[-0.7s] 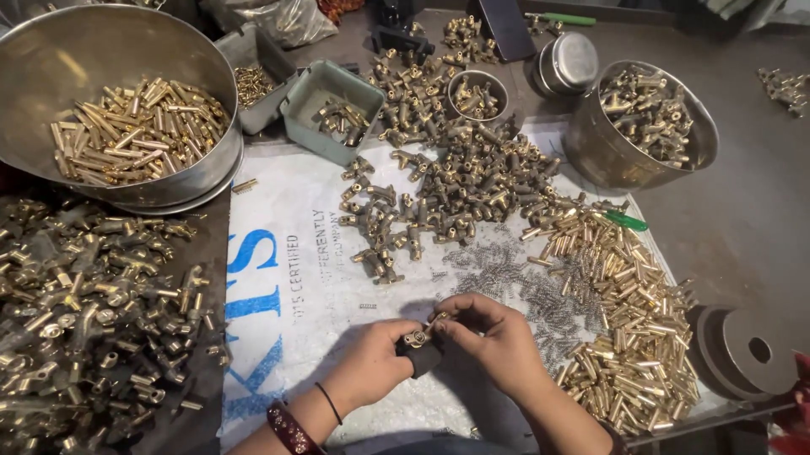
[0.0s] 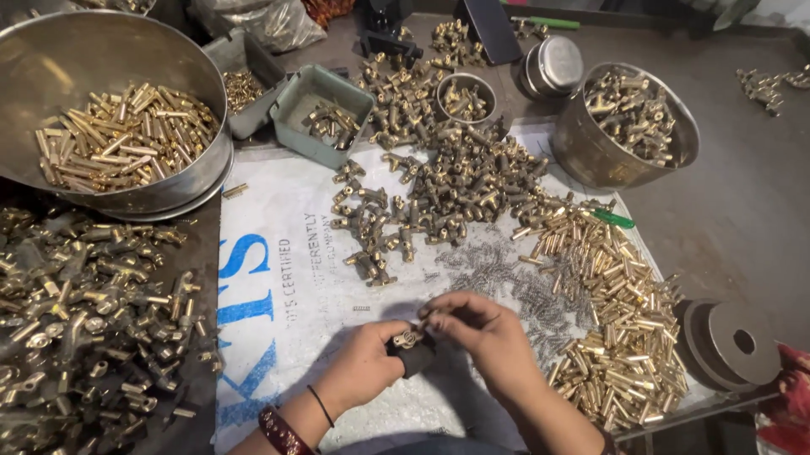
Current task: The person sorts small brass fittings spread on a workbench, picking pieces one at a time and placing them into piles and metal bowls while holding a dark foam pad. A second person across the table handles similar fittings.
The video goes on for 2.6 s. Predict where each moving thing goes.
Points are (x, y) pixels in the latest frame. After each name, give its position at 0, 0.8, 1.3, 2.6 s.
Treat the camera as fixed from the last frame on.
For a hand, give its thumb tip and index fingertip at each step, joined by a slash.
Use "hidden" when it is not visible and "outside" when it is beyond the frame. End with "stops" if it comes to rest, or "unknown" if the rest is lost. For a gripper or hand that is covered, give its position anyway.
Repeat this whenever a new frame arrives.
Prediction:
dark foam pad: (415, 358) (401, 344) (415, 342) (399, 331)
small brass fitting: (406, 339) (401, 371) (411, 372) hidden
left hand: (420, 357)/(425, 345) (413, 341)/(416, 364) (421, 333)/(430, 361) (401, 328)/(415, 352)
right hand: (441, 323)/(434, 309) (462, 329)/(468, 297) (511, 333)/(507, 318) (414, 362)/(418, 349)

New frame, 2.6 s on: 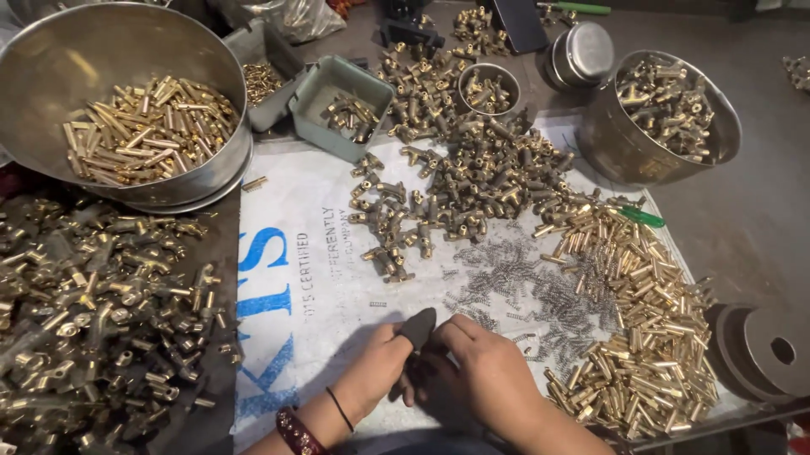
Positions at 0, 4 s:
right hand: (432, 361)/(436, 348) (327, 333)/(309, 274)

